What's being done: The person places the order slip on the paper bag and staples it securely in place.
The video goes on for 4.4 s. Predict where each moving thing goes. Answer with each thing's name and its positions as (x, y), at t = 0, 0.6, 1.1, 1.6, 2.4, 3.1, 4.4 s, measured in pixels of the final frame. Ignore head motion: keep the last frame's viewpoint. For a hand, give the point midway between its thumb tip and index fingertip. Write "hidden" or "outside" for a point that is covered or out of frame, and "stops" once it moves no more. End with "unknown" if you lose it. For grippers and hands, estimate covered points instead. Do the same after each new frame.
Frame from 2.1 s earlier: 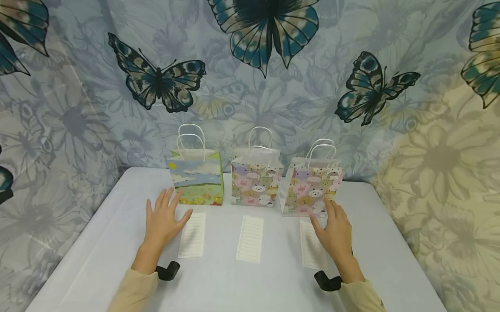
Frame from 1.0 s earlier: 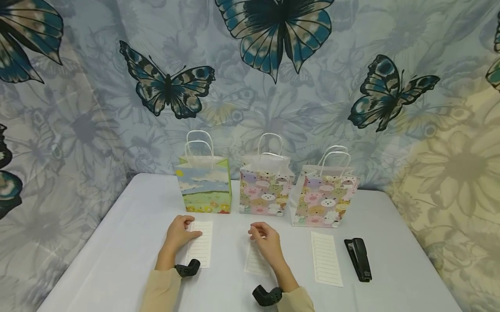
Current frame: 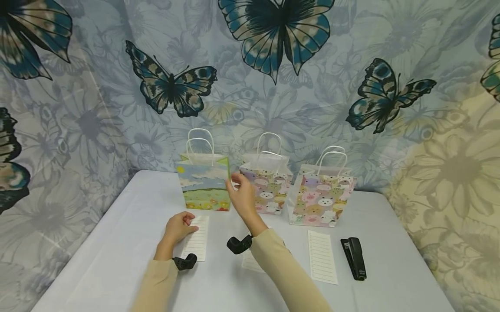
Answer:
white lined order slip: (196, 238) (196, 238) (195, 236) (194, 211) (199, 189) (201, 189) (204, 185)
left hand: (201, 224) (200, 224) (196, 219) (195, 202) (201, 181) (204, 182) (191, 169)
right hand: (234, 177) (232, 172) (232, 172) (232, 174) (233, 171) (218, 170) (218, 172)

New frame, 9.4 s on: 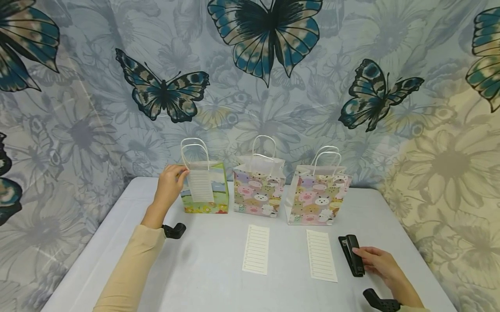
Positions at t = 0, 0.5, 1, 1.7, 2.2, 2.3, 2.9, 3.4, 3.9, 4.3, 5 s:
black stapler: (352, 255) (352, 255) (350, 254) (347, 254) (349, 252) (349, 251) (340, 242) (330, 234) (315, 225) (302, 220) (283, 212)
right hand: (364, 250) (360, 252) (360, 250) (353, 252) (354, 249) (354, 247) (345, 238) (332, 229) (319, 224) (307, 220) (292, 213)

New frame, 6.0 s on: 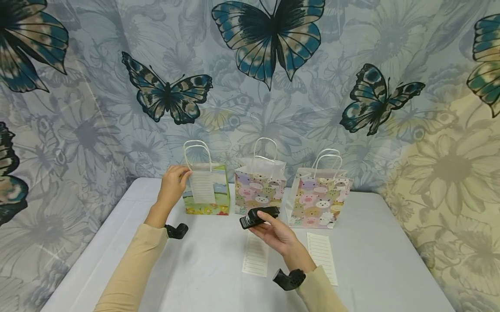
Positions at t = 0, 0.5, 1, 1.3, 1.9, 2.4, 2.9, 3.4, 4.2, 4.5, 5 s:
black stapler: (259, 217) (241, 205) (229, 190) (223, 181) (205, 175) (199, 171) stops
right hand: (264, 214) (247, 204) (232, 192) (222, 188) (206, 180) (202, 176) stops

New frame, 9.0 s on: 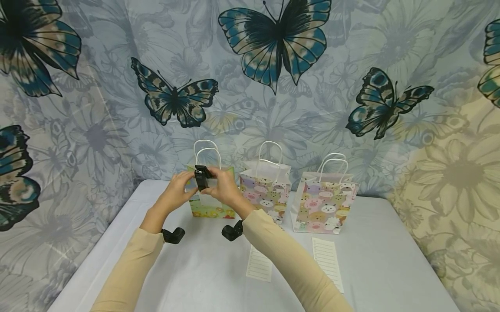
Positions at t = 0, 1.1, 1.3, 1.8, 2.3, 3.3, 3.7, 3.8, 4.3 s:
black stapler: (202, 178) (209, 179) (212, 185) (224, 205) (237, 218) (264, 237) (273, 241) (276, 245) (285, 255)
left hand: (206, 183) (205, 178) (205, 177) (203, 175) (203, 173) (205, 205) (217, 227) (223, 233) (236, 247)
right hand: (207, 181) (213, 181) (214, 189) (224, 210) (238, 224) (267, 240) (280, 243) (284, 245) (294, 252)

